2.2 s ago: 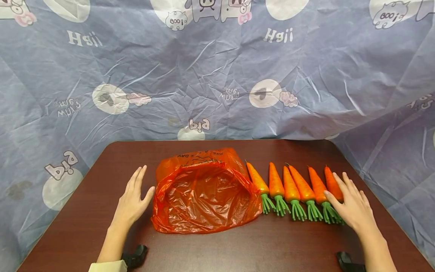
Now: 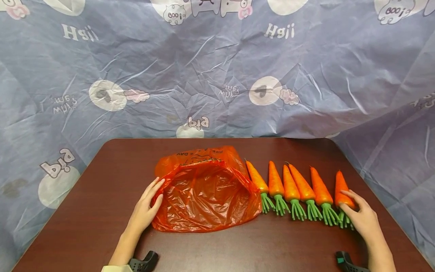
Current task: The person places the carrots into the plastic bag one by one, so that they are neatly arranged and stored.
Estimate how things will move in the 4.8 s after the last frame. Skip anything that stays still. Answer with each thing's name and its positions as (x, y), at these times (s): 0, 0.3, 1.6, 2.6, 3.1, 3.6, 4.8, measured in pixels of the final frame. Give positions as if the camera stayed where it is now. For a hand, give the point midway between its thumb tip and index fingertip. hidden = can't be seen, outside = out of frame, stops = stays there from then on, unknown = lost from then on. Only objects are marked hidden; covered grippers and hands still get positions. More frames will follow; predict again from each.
orange carrot with green stalks: (344, 196) (346, 198) (336, 188) (304, 183) (288, 187) (270, 195) (236, 205)
right hand: (346, 196) (350, 197) (339, 189) (307, 187) (291, 191) (275, 201) (240, 208)

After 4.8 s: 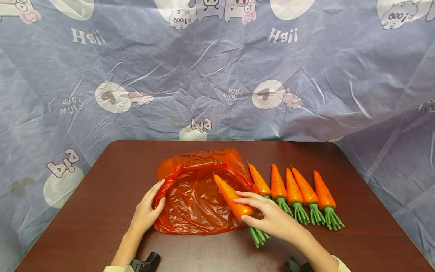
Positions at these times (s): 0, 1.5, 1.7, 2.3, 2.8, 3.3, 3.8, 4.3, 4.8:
orange carrot with green stalks: (237, 206) (196, 198) (192, 198) (181, 195) (179, 194) (176, 195) (174, 196) stops
right hand: (241, 210) (197, 200) (192, 200) (180, 195) (177, 194) (175, 193) stops

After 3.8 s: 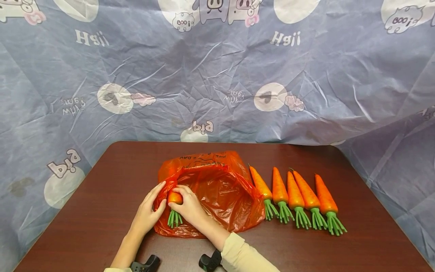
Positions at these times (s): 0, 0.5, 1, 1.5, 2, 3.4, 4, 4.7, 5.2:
right hand: (175, 197) (175, 199) (175, 198) (176, 198) (182, 198) (204, 198) (220, 197) (242, 197) (260, 198)

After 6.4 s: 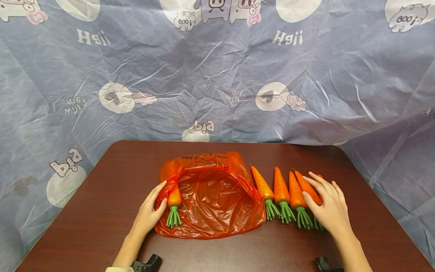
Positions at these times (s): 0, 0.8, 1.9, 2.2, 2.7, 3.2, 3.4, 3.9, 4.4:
orange carrot with green stalks: (322, 179) (322, 179) (328, 201) (329, 203) (331, 202) (325, 190) (321, 188) (303, 190) (289, 195)
right hand: (308, 185) (338, 186) (330, 201) (331, 202) (331, 201) (323, 195) (319, 197) (302, 199) (288, 203)

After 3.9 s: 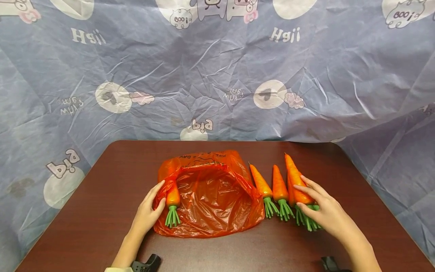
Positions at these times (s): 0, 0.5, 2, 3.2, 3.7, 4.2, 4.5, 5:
orange carrot with green stalks: (300, 188) (285, 192) (241, 209) (208, 209) (196, 204) (190, 195) (187, 193) (184, 191)
right hand: (301, 197) (287, 201) (243, 218) (211, 216) (197, 211) (190, 198) (186, 196) (184, 193)

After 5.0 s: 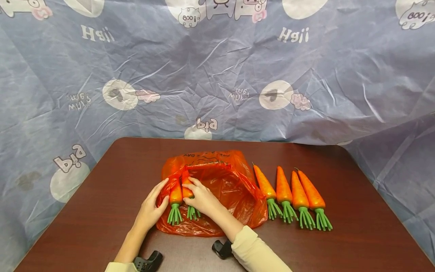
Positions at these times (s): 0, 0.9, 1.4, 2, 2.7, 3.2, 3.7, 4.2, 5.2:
right hand: (187, 192) (188, 190) (190, 192) (192, 189) (199, 192) (208, 194) (217, 196) (228, 201) (258, 202)

